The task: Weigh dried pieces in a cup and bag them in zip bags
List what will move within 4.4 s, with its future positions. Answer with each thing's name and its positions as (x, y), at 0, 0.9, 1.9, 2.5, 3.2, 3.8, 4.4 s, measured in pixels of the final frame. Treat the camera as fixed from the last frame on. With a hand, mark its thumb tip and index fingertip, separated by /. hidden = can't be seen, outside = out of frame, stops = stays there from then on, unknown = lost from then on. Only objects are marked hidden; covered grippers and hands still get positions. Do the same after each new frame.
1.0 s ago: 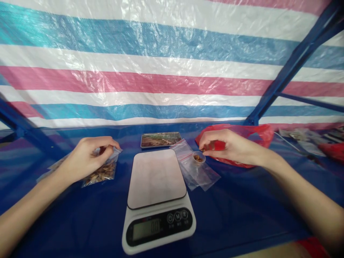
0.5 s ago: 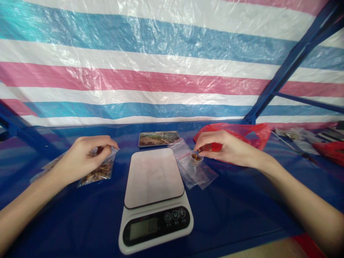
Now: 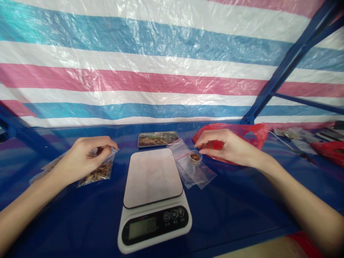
right hand: (199, 151)/(197, 149) (224, 146)/(214, 149) (221, 140)/(221, 143) (222, 128)/(224, 129) (196, 151)/(199, 154) (197, 154)/(197, 157) (199, 149)/(196, 152)

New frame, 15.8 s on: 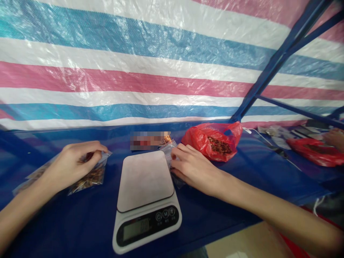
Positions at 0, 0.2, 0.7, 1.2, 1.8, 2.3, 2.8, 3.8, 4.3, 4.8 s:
small clear plastic cup: (186, 161) (186, 161) (186, 161) (186, 159) (179, 152) (145, 172) stops
small clear zip bag: hidden hidden hidden hidden hidden hidden (183, 166) (182, 165) (176, 147) (136, 110)
portion of brown dried pieces: (186, 159) (186, 159) (186, 159) (186, 157) (178, 149) (144, 169) stops
left hand: (104, 154)/(111, 156) (103, 156)/(112, 156) (102, 151)/(109, 154) (103, 153)/(111, 156) (101, 152)/(109, 155) (101, 152)/(110, 154) (100, 151)/(107, 153) (102, 152)/(110, 156) (111, 133)/(119, 131) (146, 96)/(142, 103)
right hand: (172, 167)/(172, 169) (174, 163)/(172, 165) (190, 154)/(191, 157) (186, 159)/(179, 142) (177, 155)/(169, 136) (146, 173)/(133, 148) (176, 141)/(171, 139) (175, 160)/(180, 160) (176, 131)/(177, 137) (140, 88)/(140, 90)

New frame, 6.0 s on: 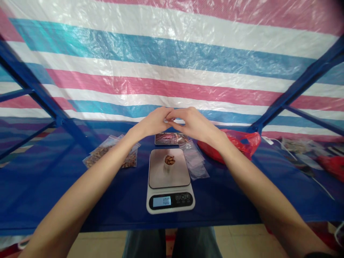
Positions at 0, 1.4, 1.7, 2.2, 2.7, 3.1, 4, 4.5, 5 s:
small clear plastic cup: (169, 163) (169, 163) (169, 147) (154, 141) (175, 138) (191, 135) (208, 160) hidden hidden
small clear zip bag: (170, 128) (154, 146) (155, 146) (152, 143) (148, 141) (144, 140) (153, 145) (166, 123) (171, 112)
portion of brown dried pieces: (169, 160) (169, 160) (168, 145) (154, 141) (150, 140) (146, 139) (154, 149) (166, 127) (171, 114)
left hand: (169, 123)/(173, 123) (157, 142)/(161, 142) (157, 145)/(159, 146) (156, 144)/(156, 141) (160, 140)/(159, 136) (149, 126)/(154, 121) (164, 134)/(157, 136) (170, 105)/(166, 115) (173, 91)/(167, 99)
right hand: (171, 123)/(165, 123) (167, 168)/(168, 157) (166, 152)/(165, 143) (161, 141)/(157, 137) (146, 132)/(143, 136) (192, 138)/(191, 132) (205, 155)/(204, 147) (173, 112)/(176, 123) (177, 96)/(179, 108)

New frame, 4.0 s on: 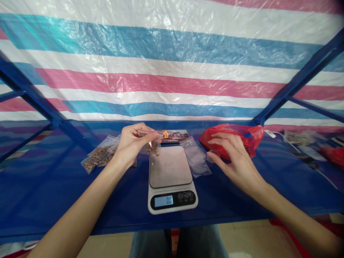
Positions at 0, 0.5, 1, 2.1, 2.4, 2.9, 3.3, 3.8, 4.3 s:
small clear zip bag: (152, 144) (164, 120) (168, 108) (175, 110) (175, 111) (173, 111) (170, 116) (124, 129) (163, 133)
portion of brown dried pieces: (152, 148) (164, 125) (168, 111) (175, 114) (175, 115) (173, 116) (169, 121) (122, 133) (162, 139)
left hand: (163, 131)/(155, 134) (167, 100)/(163, 111) (169, 85)/(164, 94) (175, 95)/(171, 100) (175, 93)/(169, 98) (176, 96)/(170, 101) (173, 97)/(170, 103) (127, 113)/(123, 116) (167, 115)/(161, 118)
right hand: (206, 152)/(205, 144) (171, 108)/(175, 120) (174, 91)/(176, 104) (175, 93)/(176, 103) (176, 92)/(177, 101) (175, 91)/(177, 106) (171, 97)/(176, 106) (200, 119)/(201, 128) (176, 120)/(174, 129)

